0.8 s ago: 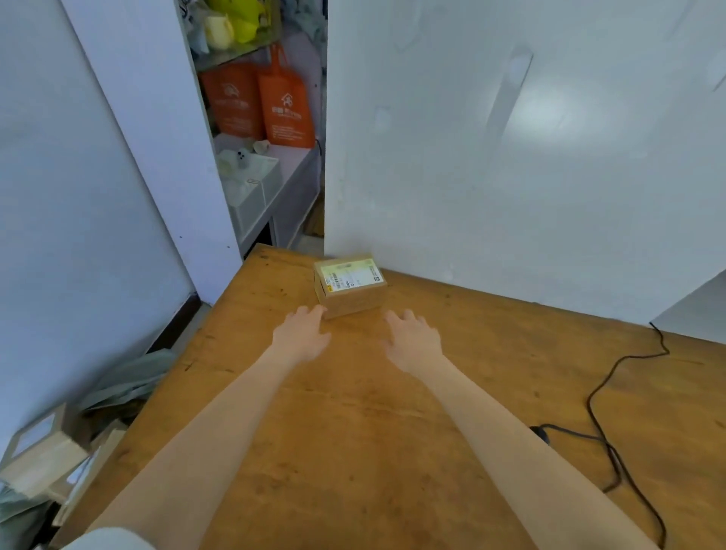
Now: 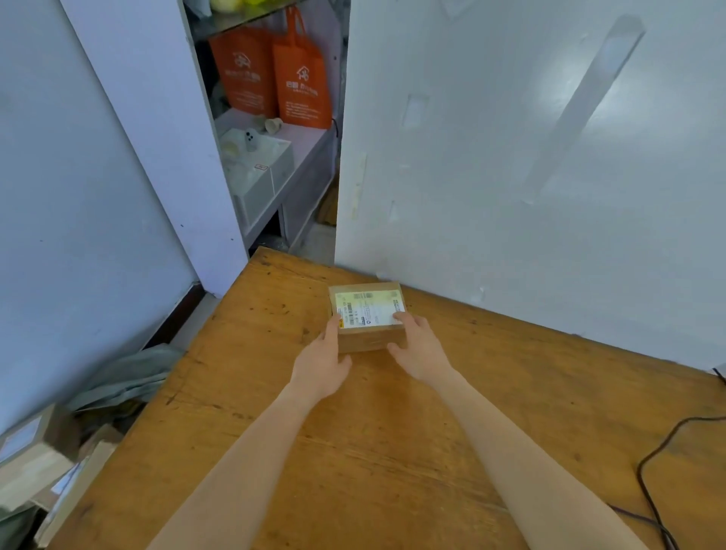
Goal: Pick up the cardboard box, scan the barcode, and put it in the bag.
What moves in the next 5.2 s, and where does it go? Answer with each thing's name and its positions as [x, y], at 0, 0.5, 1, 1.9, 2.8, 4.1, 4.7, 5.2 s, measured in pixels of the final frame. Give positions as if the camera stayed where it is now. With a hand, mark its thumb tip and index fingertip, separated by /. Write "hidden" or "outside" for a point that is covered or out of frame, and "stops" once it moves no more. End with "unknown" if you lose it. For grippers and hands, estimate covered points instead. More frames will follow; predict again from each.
small cardboard box with yellow-white label: [369, 315] [429, 405] [508, 549] outside outside outside outside outside
left hand: [349, 353]/[335, 309] [392, 396]/[381, 372] [460, 488]/[419, 460] [571, 514]/[531, 467] [552, 508]/[523, 475] outside outside outside
right hand: [389, 343]/[395, 311] [431, 448]/[449, 404] outside outside outside outside outside outside

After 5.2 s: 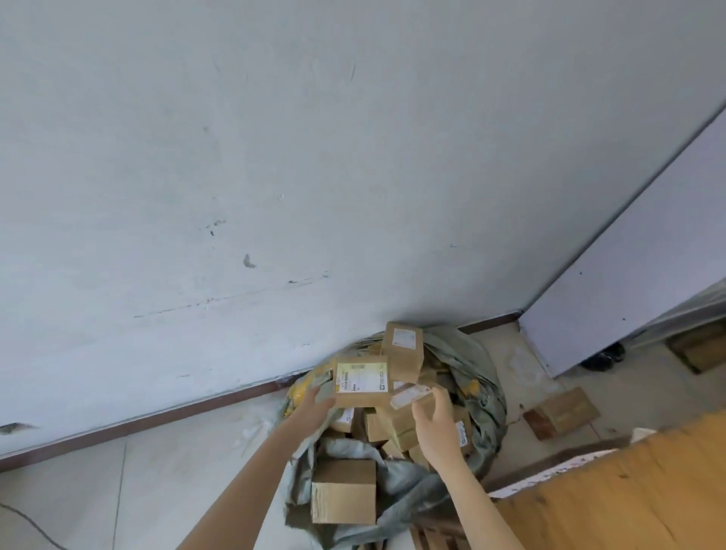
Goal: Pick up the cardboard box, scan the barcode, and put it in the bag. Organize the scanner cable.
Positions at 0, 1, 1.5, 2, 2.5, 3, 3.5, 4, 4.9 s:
left hand: [333, 394]/[320, 381] outside unknown
right hand: [415, 404]/[428, 385] outside unknown

